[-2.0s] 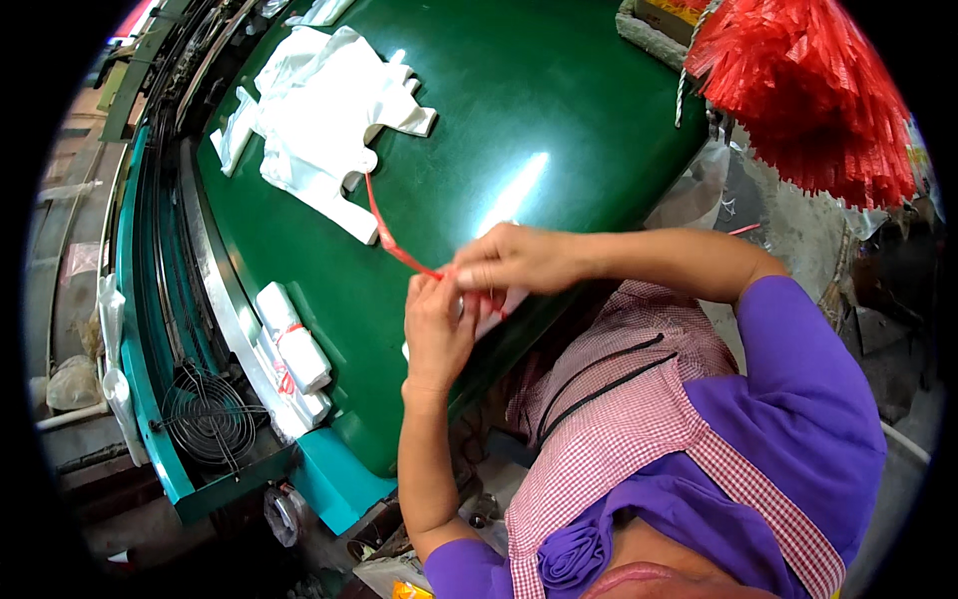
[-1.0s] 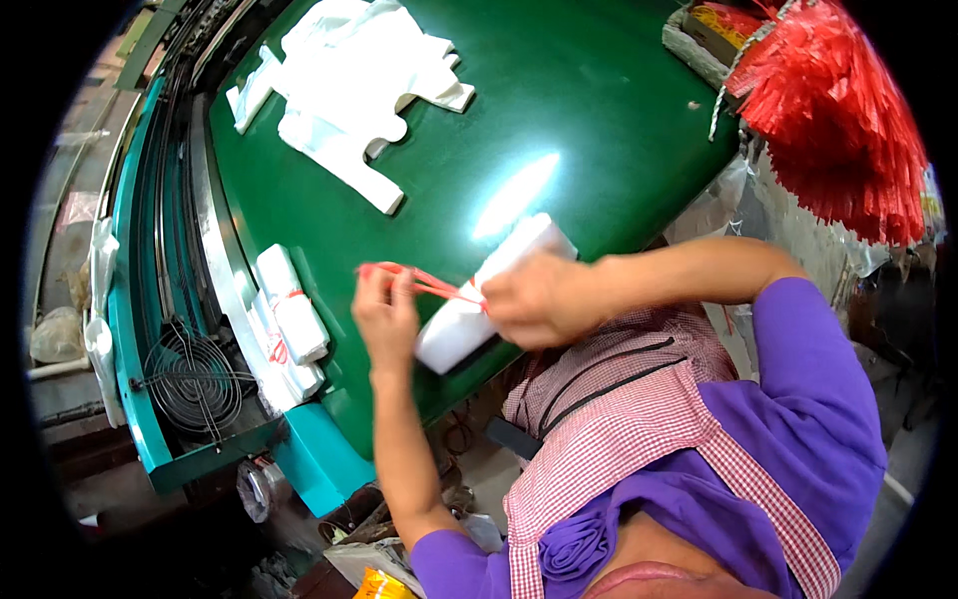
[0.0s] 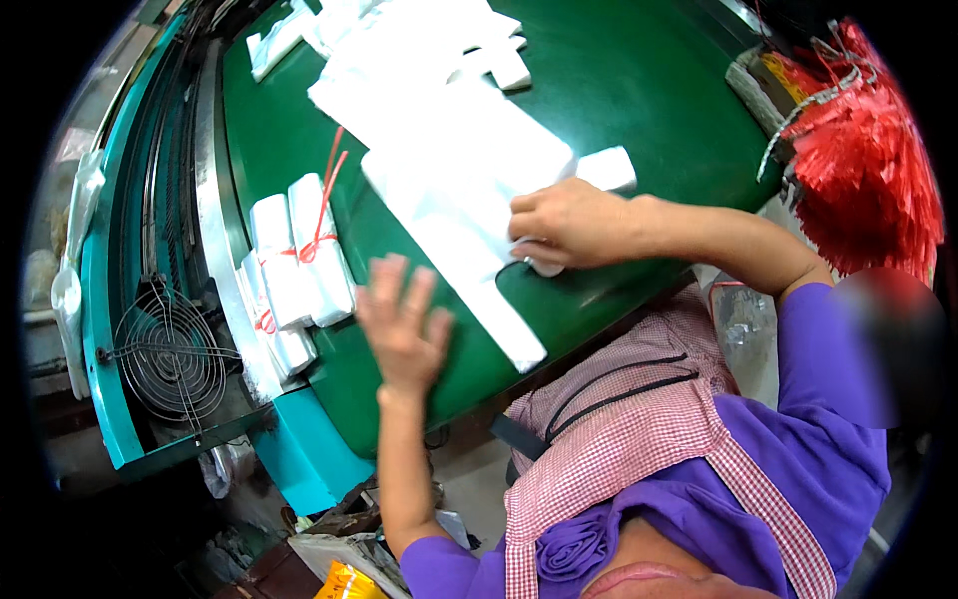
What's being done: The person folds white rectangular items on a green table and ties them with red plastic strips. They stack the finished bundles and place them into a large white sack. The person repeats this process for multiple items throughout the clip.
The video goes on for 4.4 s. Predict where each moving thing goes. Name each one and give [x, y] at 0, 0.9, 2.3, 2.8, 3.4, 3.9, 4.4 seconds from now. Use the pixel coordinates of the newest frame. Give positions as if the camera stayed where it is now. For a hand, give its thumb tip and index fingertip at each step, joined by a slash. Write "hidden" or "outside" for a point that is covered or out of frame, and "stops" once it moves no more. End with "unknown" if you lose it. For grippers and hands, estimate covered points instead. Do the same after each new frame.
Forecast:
white plastic bag bundle: [472, 187] [500, 226] [476, 209] [523, 300] [540, 294] [545, 276] [530, 340]
left hand: [442, 314]/[423, 278] [461, 343]/[470, 331] [470, 288]/[469, 262] [486, 339]/[501, 316] [506, 356]/[514, 318] [505, 298]/[496, 262] [514, 338]/[504, 319]
right hand: [520, 253]/[523, 236] [611, 312]/[592, 303] [570, 299]/[541, 271] [565, 295]/[528, 296] [575, 339]/[553, 292] [591, 187]/[579, 161] [681, 159]/[660, 159]

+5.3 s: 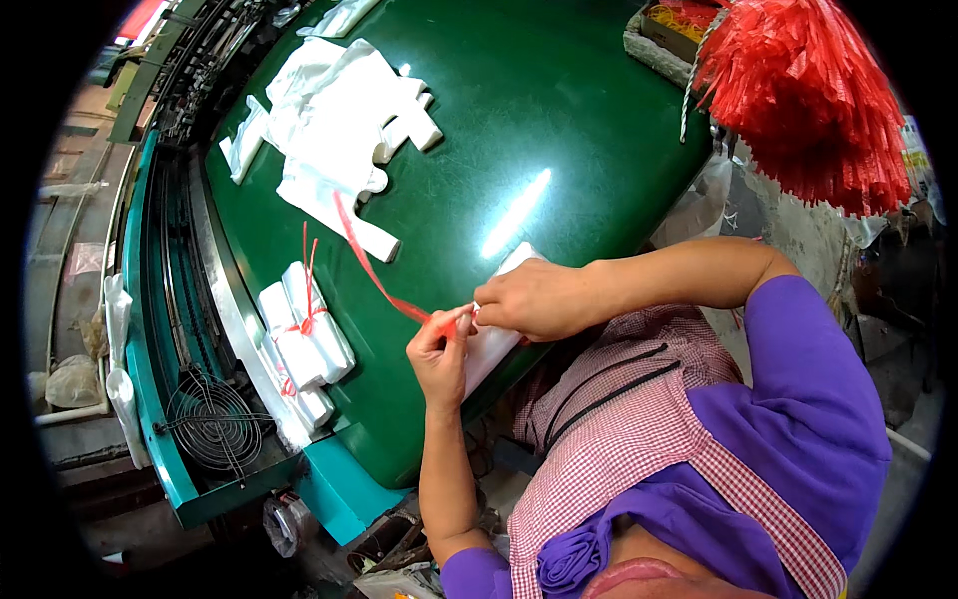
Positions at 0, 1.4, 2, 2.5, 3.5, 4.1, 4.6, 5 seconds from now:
white plastic bag bundle: [493, 325] [321, 300] stops
white plastic bag bundle: [338, 142] [361, 136] [480, 253] [471, 249] [449, 266] [421, 241] [441, 258] [432, 249]
red plastic strip: [392, 297] [329, 291] stops
left hand: [463, 316]/[465, 306] [356, 319]/[352, 306] [421, 326]/[413, 314] [462, 348]/[470, 325] [434, 369]/[441, 339] [417, 336]/[406, 310] [464, 393]/[467, 370] [459, 297]/[456, 290]
right hand: [508, 327]/[500, 321] [382, 176]/[370, 170] [491, 290]/[452, 258] [501, 194]/[501, 146] [595, 333]/[525, 291] [474, 242]/[453, 199] [575, 282]/[541, 276] [507, 280]/[495, 273]

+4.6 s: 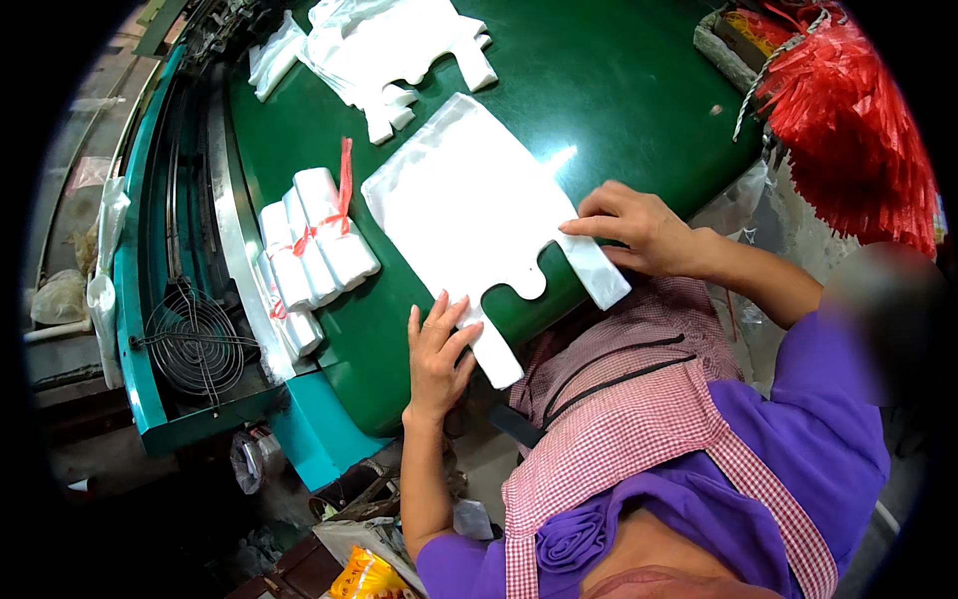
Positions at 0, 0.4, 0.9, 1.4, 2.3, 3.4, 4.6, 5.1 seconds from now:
white plastic bag bundle: [467, 202] [455, 194] [471, 196] [469, 204] [510, 247] [521, 277] stops
red plastic strip: hidden hidden hidden hidden hidden hidden [524, 206] [483, 227]
left hand: [467, 345]/[476, 321] [481, 243]/[478, 237] [495, 280]/[502, 258] [490, 275]/[486, 241] [475, 275]/[491, 250] [514, 282]/[502, 259] [491, 264]/[492, 253] [493, 272]/[491, 267]
right hand: [605, 250]/[574, 236] [538, 233]/[526, 224] [508, 232]/[483, 204] [519, 277]/[490, 234] [553, 247]/[518, 252] [750, 98]/[726, 89] [529, 278]/[518, 270] [509, 266]/[504, 280]

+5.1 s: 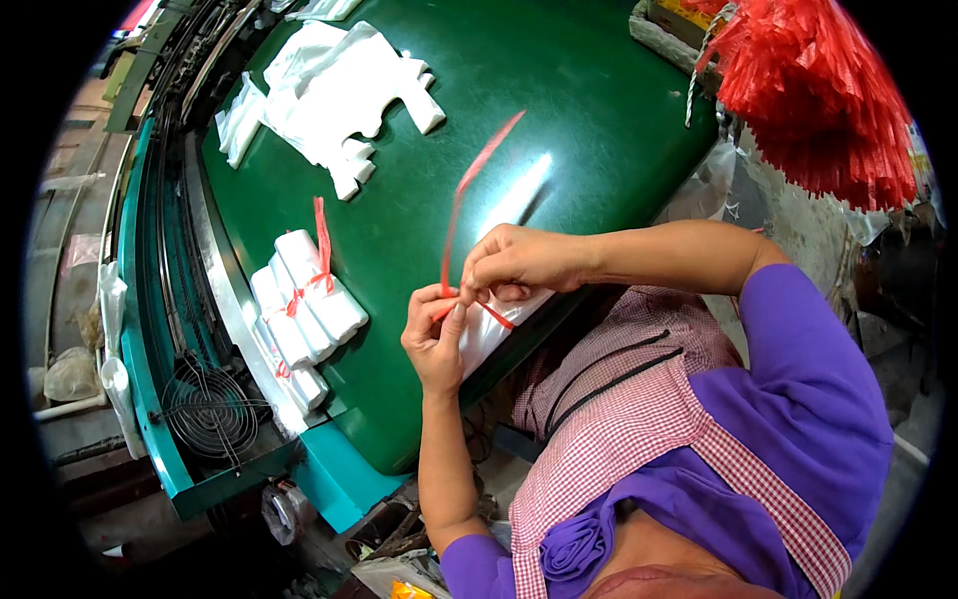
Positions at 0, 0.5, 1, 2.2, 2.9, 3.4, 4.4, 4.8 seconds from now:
white plastic bag bundle: [495, 314] [493, 296] [410, 297] [332, 263] stops
white plastic bag bundle: [341, 94] [341, 94] [341, 94] [452, 214] [462, 217] [460, 214] [444, 219] [453, 222]
red plastic strip: [448, 270] [487, 348] [385, 280] [339, 255] stops
left hand: [470, 307]/[467, 302] [467, 319]/[464, 315] [356, 313]/[359, 302] [505, 360]/[484, 313] [493, 368]/[484, 327] [483, 296]/[483, 287] [474, 255]/[466, 257] [484, 282]/[482, 250]
right hand: [480, 300]/[479, 314] [496, 317]/[493, 312] [445, 279]/[419, 262] [506, 276]/[485, 246] [642, 294]/[586, 235] [594, 258]/[575, 254] [517, 274]/[485, 235] [540, 299]/[506, 268]

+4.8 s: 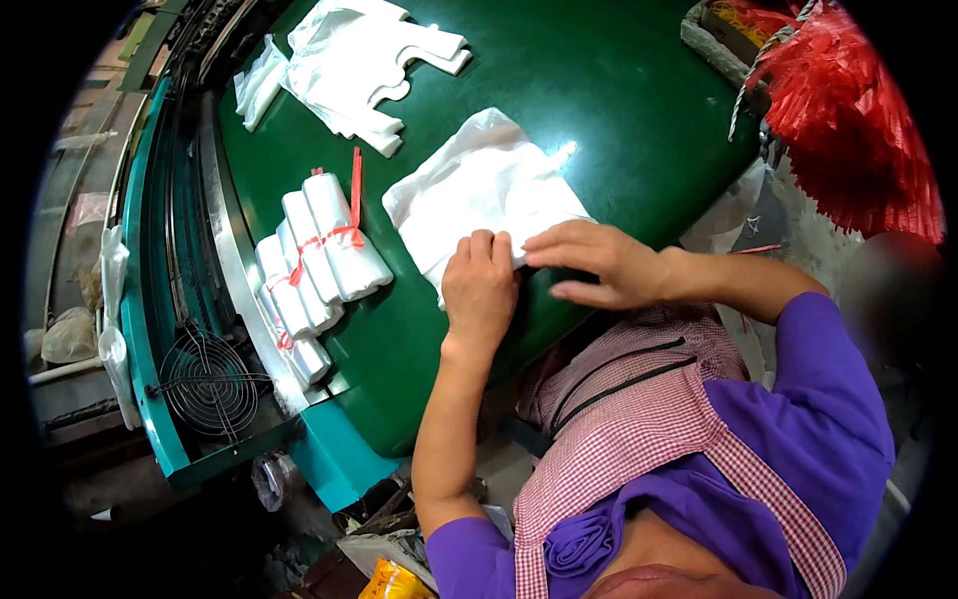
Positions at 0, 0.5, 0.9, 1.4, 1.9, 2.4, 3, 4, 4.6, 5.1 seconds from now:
white plastic bag bundle: [482, 207] [529, 264] [515, 287] [525, 270] [538, 270] [548, 261] [546, 276] [530, 371] [486, 332] [532, 315]
red plastic strip: hidden hidden hidden hidden hidden hidden [775, 66] [598, 133] [510, 210] [451, 256]
left hand: [504, 269]/[505, 236] [512, 329]/[521, 300] [501, 314]/[516, 291] [522, 317]/[526, 284] [497, 269]/[481, 265] [528, 271]/[506, 247] [532, 273]/[508, 256] [505, 383]/[516, 348] [467, 347]/[464, 312] [511, 304]/[509, 267]
right hand: [561, 295]/[531, 261] [559, 224]/[524, 204] [575, 265]/[531, 275] [585, 318]/[558, 277] [539, 230]/[541, 225] [648, 112]/[625, 91] [816, 65]/[794, 41] [540, 289]/[564, 310] [581, 373]/[585, 362] [525, 314]/[524, 316]

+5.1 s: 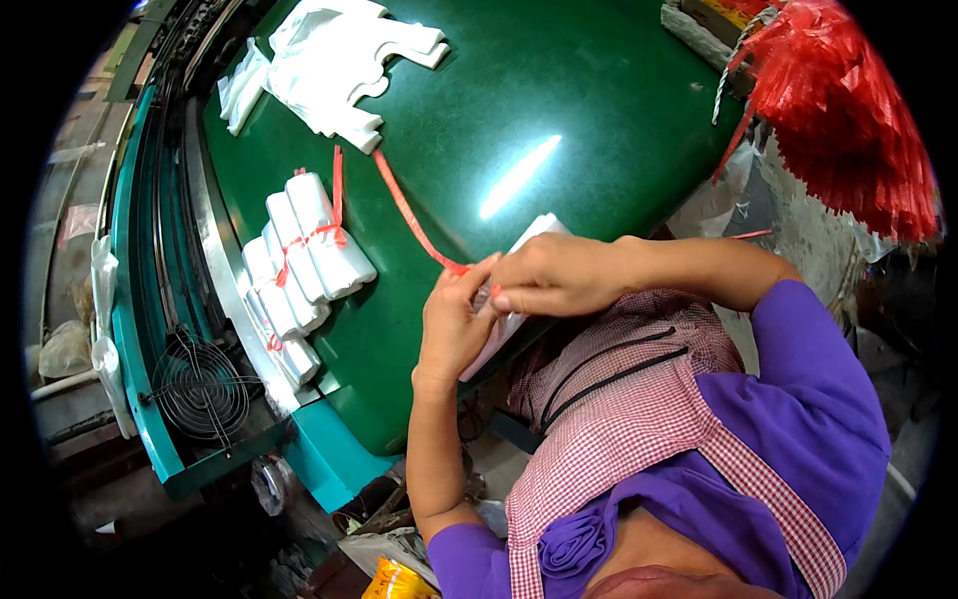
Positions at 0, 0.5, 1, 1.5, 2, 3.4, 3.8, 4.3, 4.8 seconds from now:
white plastic bag bundle: [506, 302] [504, 297] [511, 282] [502, 270] [495, 271] [494, 233] [467, 202] [450, 201] [327, 203]
red plastic strip: [431, 250] [442, 290] [431, 281] [439, 291] [489, 319] [475, 259] [451, 234] [435, 228] [334, 213]
left hand: [495, 296]/[491, 259] [478, 287]/[472, 262] [477, 284]/[475, 282] [481, 289]/[469, 291] [509, 306]/[499, 309] [482, 265]/[453, 238] [460, 241]/[433, 220] [443, 257]/[415, 216] [363, 229]/[347, 216]
right hand: [506, 305]/[507, 307] [503, 291]/[498, 289] [519, 342]/[520, 323] [484, 271]/[453, 268] [486, 292]/[474, 287] [573, 330]/[593, 340] [746, 332]/[758, 366] [660, 457]/[720, 491] [377, 118]/[358, 94]

